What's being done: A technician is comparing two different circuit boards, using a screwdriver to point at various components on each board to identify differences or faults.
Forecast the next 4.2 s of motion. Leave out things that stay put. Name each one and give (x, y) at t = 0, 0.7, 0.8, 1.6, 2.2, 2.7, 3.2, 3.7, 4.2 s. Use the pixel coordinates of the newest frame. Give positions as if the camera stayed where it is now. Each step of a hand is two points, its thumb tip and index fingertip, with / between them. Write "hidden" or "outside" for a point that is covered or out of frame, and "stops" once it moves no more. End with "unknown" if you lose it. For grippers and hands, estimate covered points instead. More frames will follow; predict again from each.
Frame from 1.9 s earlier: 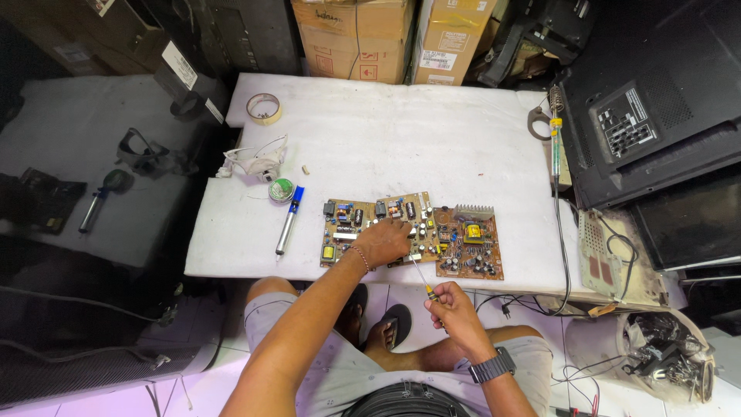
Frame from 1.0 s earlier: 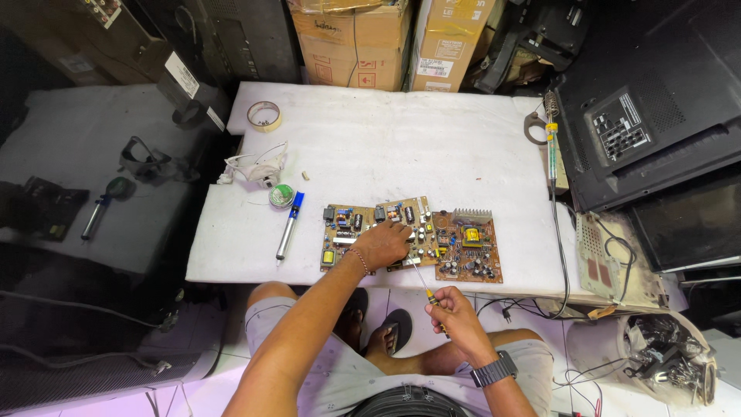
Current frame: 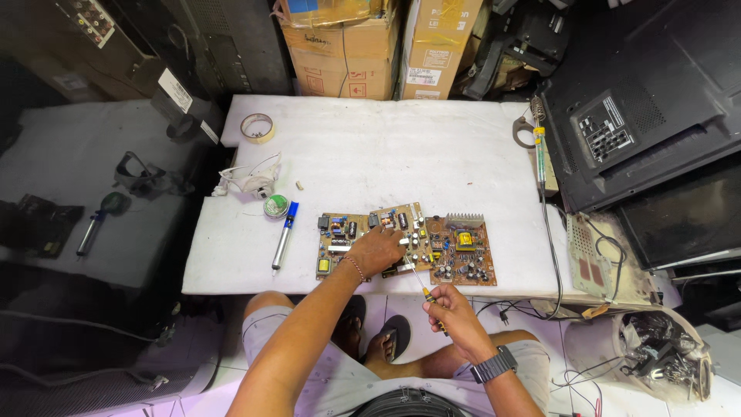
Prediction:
yellow-handled screwdriver: (427, 294) (435, 296) (433, 297) (434, 278) (438, 298) (442, 308) (442, 299) (442, 299) (447, 308)
right hand: (425, 305)/(431, 300) (432, 306)/(437, 301) (429, 307)/(435, 303) (430, 288)/(434, 283) (436, 307)/(440, 303) (439, 317)/(444, 314) (440, 310)/(445, 305) (440, 312)/(445, 306) (444, 318)/(449, 314)

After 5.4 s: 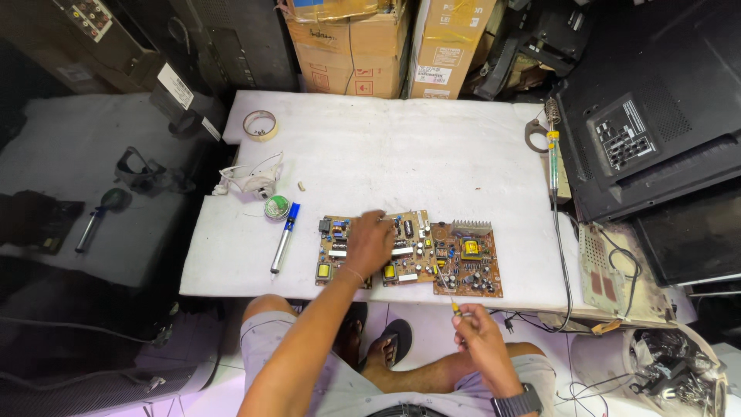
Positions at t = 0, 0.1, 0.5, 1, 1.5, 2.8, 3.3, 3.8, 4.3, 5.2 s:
yellow-handled screwdriver: (455, 307) (459, 291) (465, 276) (464, 287) (467, 293) (448, 311) (448, 311) (447, 314) (449, 310) (446, 307)
tan circuit board with yellow transformer: (405, 247) (404, 247) (405, 248) (404, 248) (412, 253) stops
left hand: (394, 233)/(394, 226) (412, 253)/(408, 236) (437, 265)/(416, 249) (417, 278)/(403, 265) (410, 279)/(407, 271) (381, 273)/(407, 243) stops
right hand: (456, 319)/(454, 314) (462, 301)/(461, 294) (469, 286)/(468, 277) (470, 299)/(467, 288) (475, 311)/(470, 296) (459, 329)/(452, 313) (458, 327)/(452, 312) (456, 327)/(450, 315) (458, 323)/(451, 313) (449, 311)/(437, 313)

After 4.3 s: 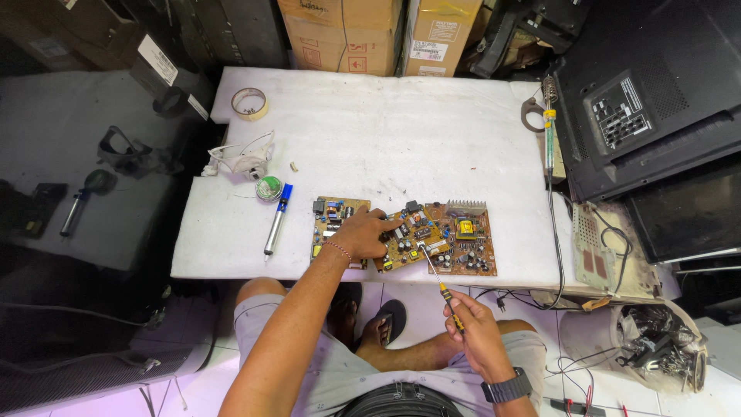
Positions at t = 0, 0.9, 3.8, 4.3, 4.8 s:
yellow-handled screwdriver: (443, 288) (441, 285) (453, 275) (448, 274) (437, 257)
left hand: (377, 250)/(402, 222) (377, 248)/(403, 223) (377, 402)/(384, 401) (329, 175)/(340, 178) unknown
right hand: (452, 301)/(445, 291) (444, 289)/(432, 292) (448, 281)/(459, 276) (440, 279)/(447, 275) (434, 265)/(436, 259)

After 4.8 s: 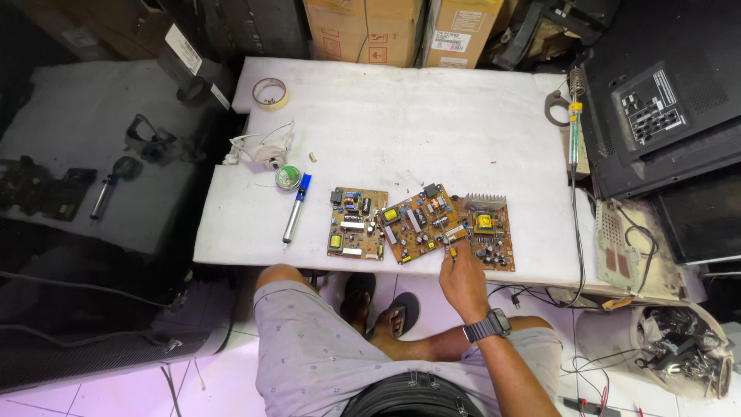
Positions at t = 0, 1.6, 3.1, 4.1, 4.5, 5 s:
yellow-handled screwdriver: (453, 251) (444, 260) hidden (463, 276) stops
right hand: (449, 259)/(451, 253) (436, 258)/(438, 242) (449, 246)/(450, 241) (463, 286)/(461, 271) stops

